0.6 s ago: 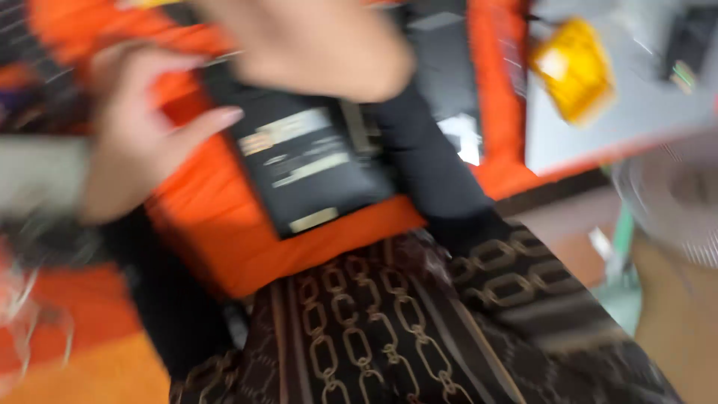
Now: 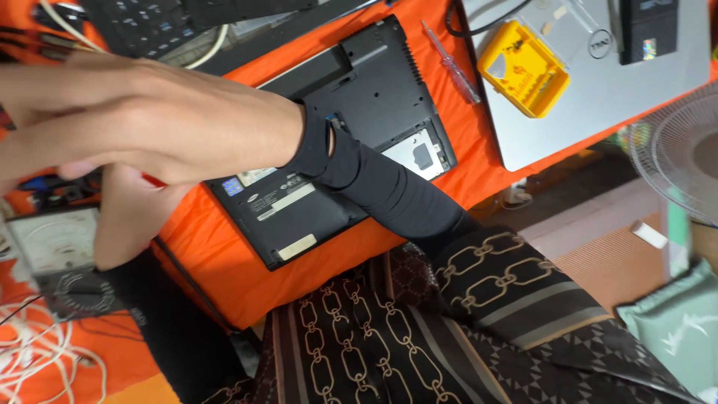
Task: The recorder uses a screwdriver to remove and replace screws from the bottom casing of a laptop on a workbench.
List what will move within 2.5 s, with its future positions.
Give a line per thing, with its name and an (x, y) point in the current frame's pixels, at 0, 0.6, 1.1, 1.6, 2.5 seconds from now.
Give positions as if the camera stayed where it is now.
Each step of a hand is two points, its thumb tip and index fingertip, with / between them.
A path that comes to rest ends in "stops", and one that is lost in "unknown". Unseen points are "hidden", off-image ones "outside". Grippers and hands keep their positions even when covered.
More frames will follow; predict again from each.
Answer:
red and yellow screwdriver: hidden hidden hidden (51, 136) (26, 133)
left hand: (202, 161)/(181, 133) (184, 173)/(143, 141) (177, 178)/(138, 152) (175, 176)/(135, 151) (173, 175)/(130, 150)
right hand: (80, 162)/outside (90, 109)/(68, 109) unknown

